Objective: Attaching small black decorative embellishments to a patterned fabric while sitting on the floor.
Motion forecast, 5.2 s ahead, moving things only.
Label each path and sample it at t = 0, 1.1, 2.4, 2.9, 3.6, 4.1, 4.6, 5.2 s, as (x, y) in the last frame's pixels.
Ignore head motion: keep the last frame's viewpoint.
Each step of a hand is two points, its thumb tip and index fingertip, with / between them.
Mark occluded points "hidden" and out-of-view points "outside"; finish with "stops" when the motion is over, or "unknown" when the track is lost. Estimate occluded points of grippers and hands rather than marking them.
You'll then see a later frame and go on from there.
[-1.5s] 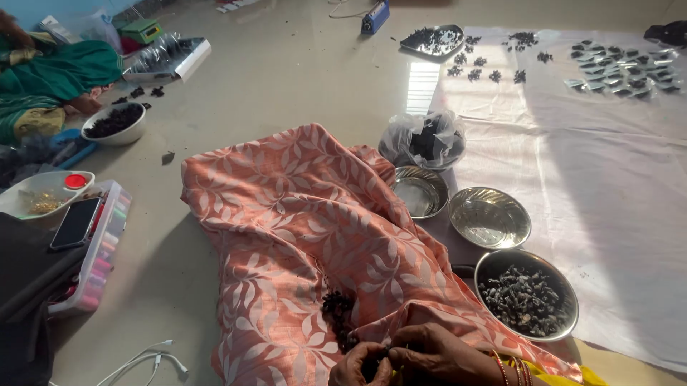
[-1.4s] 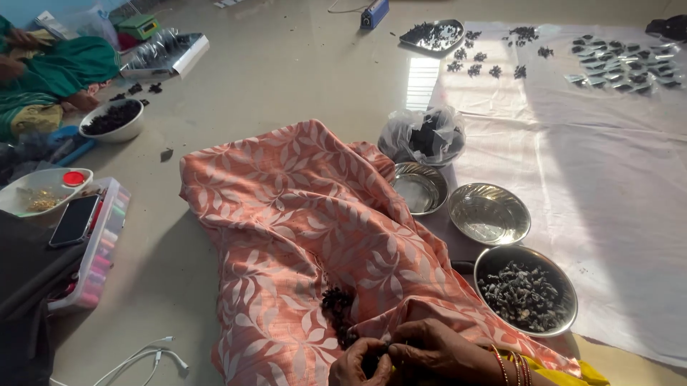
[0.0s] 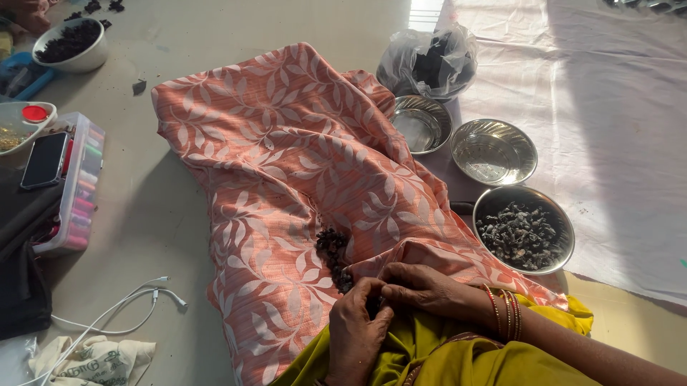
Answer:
left hand: (388, 302)/(383, 289) (385, 306)/(373, 297) (385, 301)/(378, 287) (389, 304)/(369, 280) (383, 304)/(373, 279) (383, 303)/(365, 276) (380, 304)/(367, 290) (394, 302)/(380, 280)
right hand: (389, 285)/(380, 285) (387, 302)/(377, 289) (466, 235)/(460, 218) (395, 305)/(385, 295) (392, 305)/(389, 295) (392, 308)/(385, 298) (423, 251)/(430, 243) (421, 274)/(409, 255)

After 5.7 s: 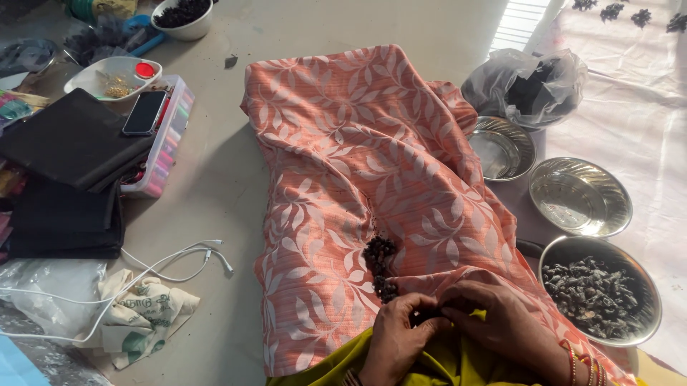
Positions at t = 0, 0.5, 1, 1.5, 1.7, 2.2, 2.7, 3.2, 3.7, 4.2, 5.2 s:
small black embellishment cluster: (422, 316) (427, 312) (423, 315) (423, 316) (412, 310) (421, 313) (424, 321) (418, 315) (417, 305) (412, 308) (414, 300)
left hand: (442, 321)/(435, 304) (431, 319)/(426, 313) (438, 320)/(432, 306) (437, 313)/(433, 307) (434, 306)/(429, 303) (444, 324)/(429, 295) (426, 323)/(428, 316) (436, 327)/(421, 281) (423, 310)/(422, 303) (432, 307)/(428, 300) (427, 307)/(423, 290)
right hand: (449, 318)/(445, 302) (448, 327)/(435, 306) (447, 315)/(441, 300) (454, 321)/(440, 305) (459, 307)/(451, 308) (441, 309)/(433, 313) (449, 333)/(431, 322) (432, 313)/(426, 312) (437, 311)/(429, 307) (437, 311)/(427, 305) (439, 289)/(430, 296)

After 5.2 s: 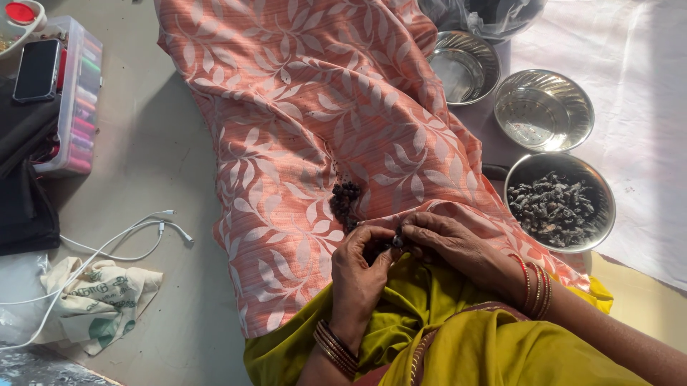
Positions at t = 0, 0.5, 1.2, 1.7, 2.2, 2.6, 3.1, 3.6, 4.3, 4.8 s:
left hand: (398, 251)/(392, 236) (397, 249)/(391, 231) (401, 246)/(393, 240) (403, 254)/(397, 249) (400, 250)/(393, 239) (406, 251)/(400, 247) (397, 246)/(398, 249) (402, 254)/(394, 252) (401, 254)/(391, 250) (403, 257)/(400, 258)
right hand: (410, 231)/(401, 239) (404, 245)/(393, 241) (409, 244)/(400, 248) (409, 257)/(406, 249) (410, 256)/(403, 238) (418, 246)/(406, 238) (400, 253)/(394, 242) (408, 253)/(401, 240) (403, 259)/(399, 248) (479, 191)/(474, 181)

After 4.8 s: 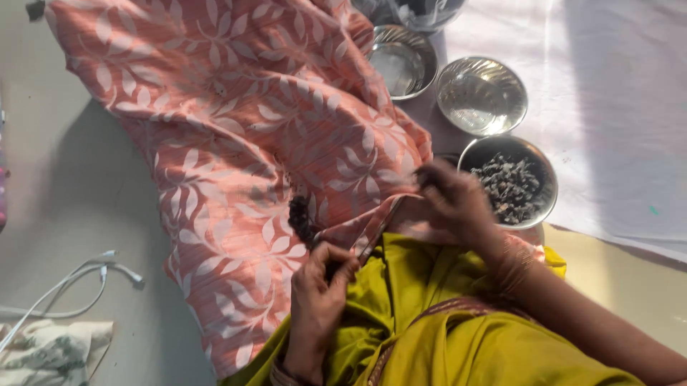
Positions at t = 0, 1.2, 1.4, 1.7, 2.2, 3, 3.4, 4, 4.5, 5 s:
left hand: (360, 267)/(358, 268) (340, 267)/(332, 230) (344, 264)/(344, 249) (344, 269)/(344, 254) (348, 259)/(343, 248) (348, 257)/(347, 247) (355, 267)/(352, 260) (361, 273)/(346, 256) (346, 266)/(342, 257) (337, 272)/(336, 256)
right hand: (425, 188)/(419, 179) (359, 259)/(353, 251) (358, 261)/(350, 249) (363, 272)/(350, 256) (359, 247)/(352, 248) (358, 252)/(351, 261) (369, 260)/(365, 265) (354, 261)/(354, 263) (353, 254)/(348, 258) (357, 272)/(347, 263)

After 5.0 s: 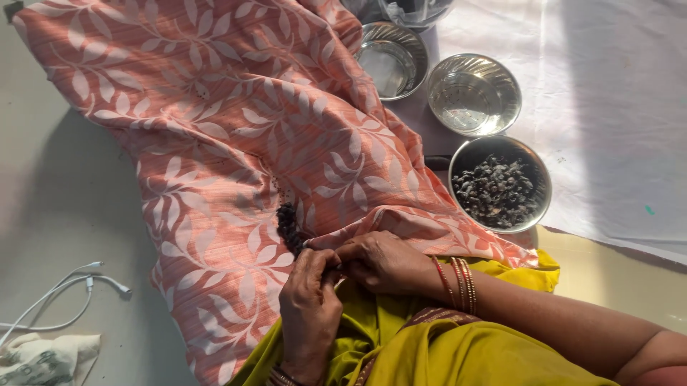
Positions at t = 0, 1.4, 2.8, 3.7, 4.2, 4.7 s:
small black embellishment cluster: (334, 271) (320, 275) (348, 269) (341, 267) stops
left hand: (328, 274)/(328, 257) (338, 271)/(323, 247) (348, 277)/(341, 264) (344, 263)/(337, 255) stops

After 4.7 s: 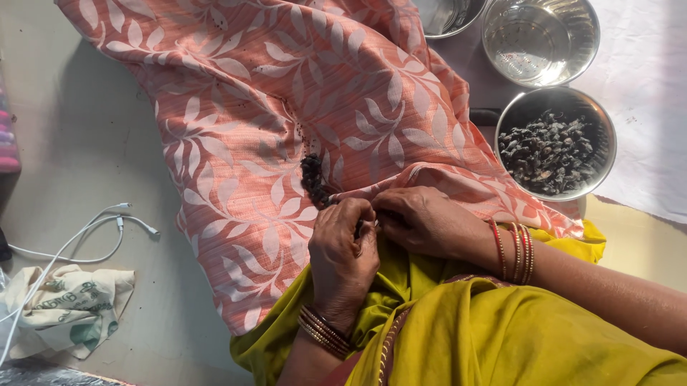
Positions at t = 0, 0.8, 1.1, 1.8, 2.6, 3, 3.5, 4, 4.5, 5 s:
small black embellishment cluster: (365, 226) (372, 227) (356, 232) (338, 222) (347, 225) (350, 227) (361, 228) (349, 217) (344, 222) (346, 224)
left hand: (372, 218)/(366, 214) (378, 224)/(363, 211) (361, 218)/(344, 211) (331, 208)/(315, 203) (360, 213)/(365, 215) (368, 216)/(371, 216) (361, 211)/(361, 203) (363, 214)/(358, 194) (350, 221)/(357, 203) (367, 215)/(348, 189)
right hand: (383, 227)/(375, 208) (396, 227)/(380, 228) (387, 216)/(373, 218) (385, 221)/(373, 214) (383, 225)/(367, 238) (391, 225)/(377, 237) (372, 224)/(350, 207) (378, 214)/(373, 213) (388, 222)/(370, 219) (375, 223)/(365, 209)

